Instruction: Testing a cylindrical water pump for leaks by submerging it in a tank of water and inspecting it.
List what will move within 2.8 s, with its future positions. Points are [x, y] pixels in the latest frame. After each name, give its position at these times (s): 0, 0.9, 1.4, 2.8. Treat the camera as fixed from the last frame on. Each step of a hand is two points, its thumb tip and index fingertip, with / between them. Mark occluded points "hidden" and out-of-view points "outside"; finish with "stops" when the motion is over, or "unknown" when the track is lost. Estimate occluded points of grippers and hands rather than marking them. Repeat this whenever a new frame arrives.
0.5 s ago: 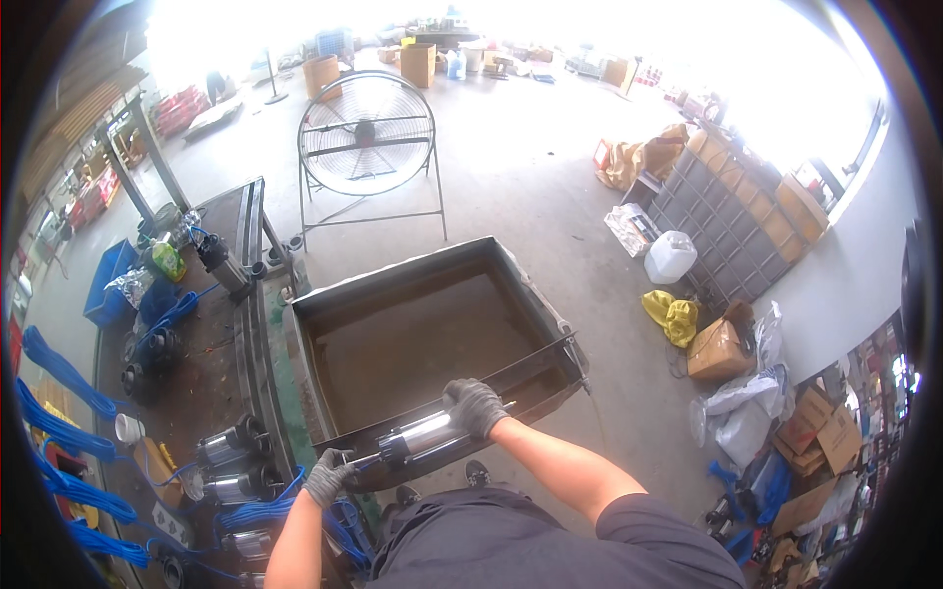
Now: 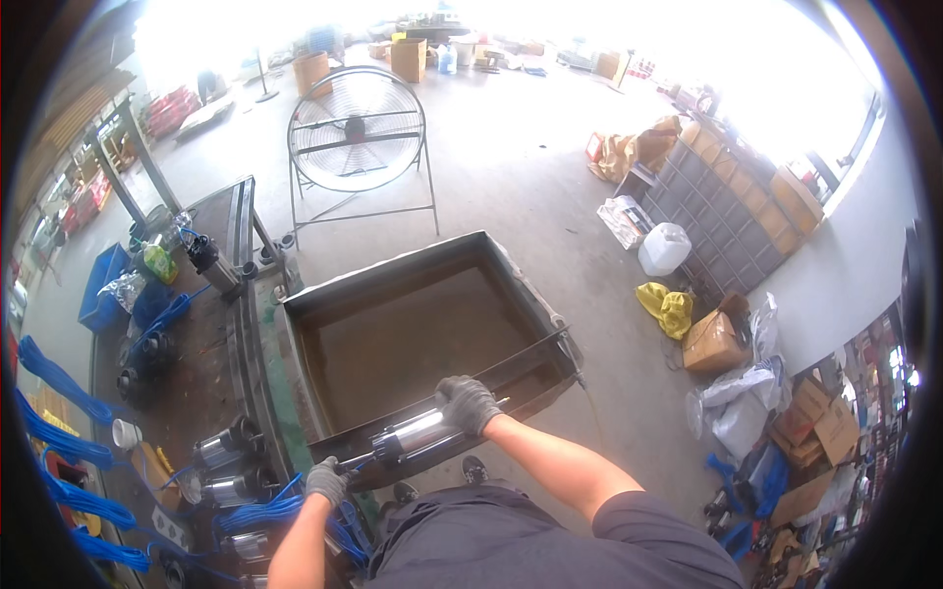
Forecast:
left hand: [356, 475]/[340, 473] [361, 463]/[350, 454] [352, 465]/[349, 463] [396, 441]/[394, 430]
right hand: [438, 394]/[441, 395] [451, 385]/[452, 385] [449, 386]/[451, 388] [439, 485]/[439, 471]

